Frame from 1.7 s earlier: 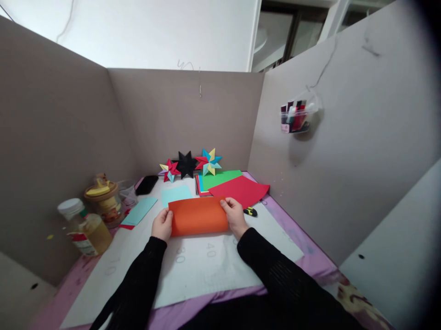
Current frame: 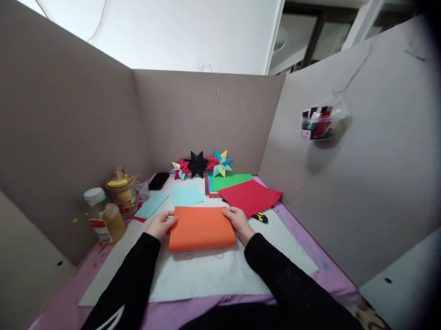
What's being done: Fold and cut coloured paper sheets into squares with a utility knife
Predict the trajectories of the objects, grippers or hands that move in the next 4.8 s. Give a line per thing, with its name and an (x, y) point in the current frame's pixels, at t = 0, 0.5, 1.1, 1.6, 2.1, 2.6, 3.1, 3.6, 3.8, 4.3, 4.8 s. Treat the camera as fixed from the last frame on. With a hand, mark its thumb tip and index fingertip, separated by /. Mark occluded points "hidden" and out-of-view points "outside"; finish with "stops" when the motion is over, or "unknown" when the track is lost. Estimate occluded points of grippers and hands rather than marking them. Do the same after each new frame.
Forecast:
orange paper sheet: (201, 228) (189, 233) (191, 233) (188, 235) (193, 235) (194, 235) (190, 236) (191, 239) (192, 235) (193, 228) (184, 216)
left hand: (180, 218)/(178, 217) (167, 229)/(160, 232) (172, 230)/(177, 227) (178, 233)/(188, 225) (183, 224)/(188, 217) (188, 231)/(190, 218) (166, 223)/(167, 221) (172, 235)/(164, 215) (172, 226)/(169, 216) (172, 221)/(171, 226) (158, 212)/(158, 217)
right hand: (223, 210)/(228, 216) (208, 215)/(213, 218) (211, 218)/(215, 214) (193, 241)/(194, 237) (179, 289)/(177, 261) (171, 301)/(169, 258) (218, 235)/(220, 239) (205, 226)/(209, 219) (208, 222)/(211, 219) (213, 208)/(213, 211) (205, 216)/(205, 215)

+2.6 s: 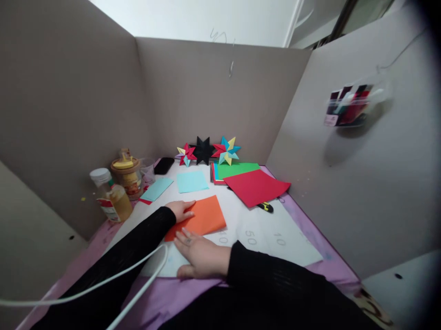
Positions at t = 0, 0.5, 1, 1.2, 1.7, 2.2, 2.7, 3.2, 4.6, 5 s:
orange paper sheet: (198, 218) (195, 219) (195, 222) (197, 218) (198, 212) (190, 200) (197, 190) (193, 185) (197, 177) (201, 192)
left hand: (193, 215)/(194, 202) (172, 205)/(172, 203) (176, 217)/(168, 198) (178, 209)/(174, 199) (178, 204)/(176, 209) (164, 194)/(164, 199) (185, 214)/(184, 208) (183, 204)/(180, 203) (193, 201)/(190, 201) (187, 208)/(187, 196)
right hand: (178, 277)/(175, 238) (224, 220)/(225, 223) (210, 210)/(214, 205) (213, 207)/(216, 205) (219, 194)/(219, 197) (211, 201)/(211, 200) (216, 195)/(216, 196) (217, 192)/(217, 192) (238, 180)/(239, 182) (251, 189)/(251, 194)

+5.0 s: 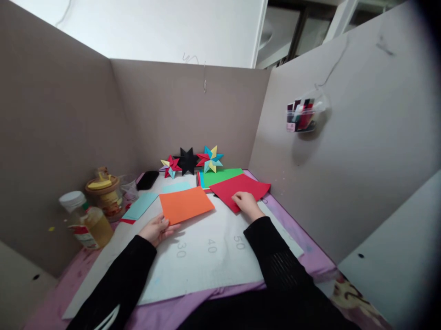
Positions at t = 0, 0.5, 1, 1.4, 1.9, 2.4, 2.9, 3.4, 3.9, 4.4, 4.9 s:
orange paper sheet: (186, 205) (181, 209) (175, 217) (171, 214) stops
black and yellow utility knife: (240, 210) (231, 209) (221, 208) (220, 211) (218, 213) (217, 215) (217, 216) (216, 216) (213, 220) (202, 226) (205, 223)
left hand: (172, 223)/(172, 211) (164, 221)/(156, 207) (179, 233)/(182, 217) (176, 228)/(176, 216) (181, 234)/(185, 224) (184, 235)/(187, 224) (188, 211)/(190, 204) unknown
right hand: (235, 195)/(235, 200) (239, 211)/(238, 192) (236, 212)/(222, 203) (234, 212)/(221, 206) (231, 214)/(218, 207) (227, 214)/(214, 210) (223, 214)/(214, 211) (222, 213)/(214, 212) (220, 217)/(210, 214) (213, 226)/(200, 220) (217, 224)/(204, 218)

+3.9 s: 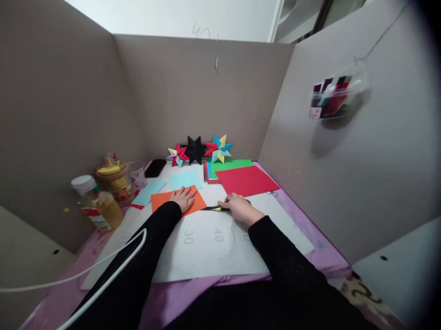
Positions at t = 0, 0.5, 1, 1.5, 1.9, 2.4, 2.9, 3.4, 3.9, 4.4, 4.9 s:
black and yellow utility knife: (220, 209) (209, 214) (212, 212) (203, 213) (202, 213) (188, 221) (181, 232) (227, 200) stops
left hand: (193, 198)/(195, 190) (189, 198)/(191, 186) (175, 203)/(179, 195) (175, 204)/(179, 196) unknown
right hand: (227, 207)/(217, 203) (220, 215)/(207, 209) (224, 214)/(210, 206) (215, 217)/(202, 208) (213, 215)/(201, 208) (198, 222)/(188, 215) (193, 226)/(178, 223) (231, 202)/(223, 194) (215, 183)/(216, 182) (211, 176)/(214, 178) (213, 176)/(211, 175)

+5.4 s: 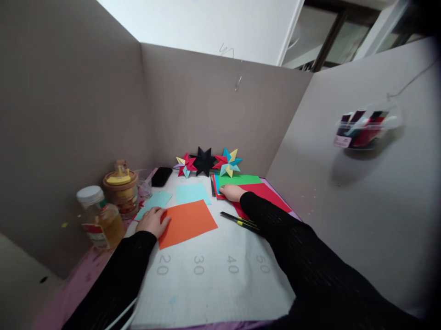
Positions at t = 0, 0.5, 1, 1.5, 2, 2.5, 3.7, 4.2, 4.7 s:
left hand: (168, 216)/(166, 211) (169, 216)/(167, 211) (169, 217)/(167, 211) (169, 217)/(167, 211) (169, 217)/(167, 211) (169, 217)/(167, 211) (169, 217)/(167, 211) (169, 218)/(167, 211) (180, 228)/(179, 217)
right hand: (224, 193)/(222, 194) (220, 198)/(221, 194) (220, 202)/(220, 196) (222, 200)/(221, 195) (223, 198)/(218, 195) (222, 198)/(221, 196) (223, 191)/(224, 194) (220, 195)/(223, 199) (222, 213)/(222, 212)

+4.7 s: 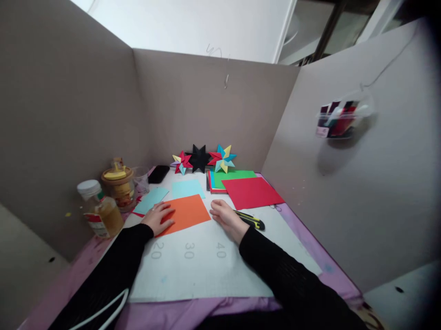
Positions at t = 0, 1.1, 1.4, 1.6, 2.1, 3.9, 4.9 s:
orange paper sheet: (183, 214) (173, 206) (177, 206) (184, 216) (159, 202) (159, 205) hidden
light blue paper square: (187, 188) (187, 188) (187, 188) (188, 189) (188, 190) (191, 189) (198, 178)
left hand: (173, 220)/(173, 210) (178, 223)/(181, 206) (163, 201)/(163, 197) (174, 206)/(169, 209) (148, 205)/(148, 200) (148, 207)/(147, 204) unknown
right hand: (211, 204)/(212, 203) (202, 208)/(197, 207) (206, 208)/(206, 201) (200, 216)/(200, 205) (187, 193)/(195, 187) (201, 187)/(202, 185) (205, 179)/(206, 177)

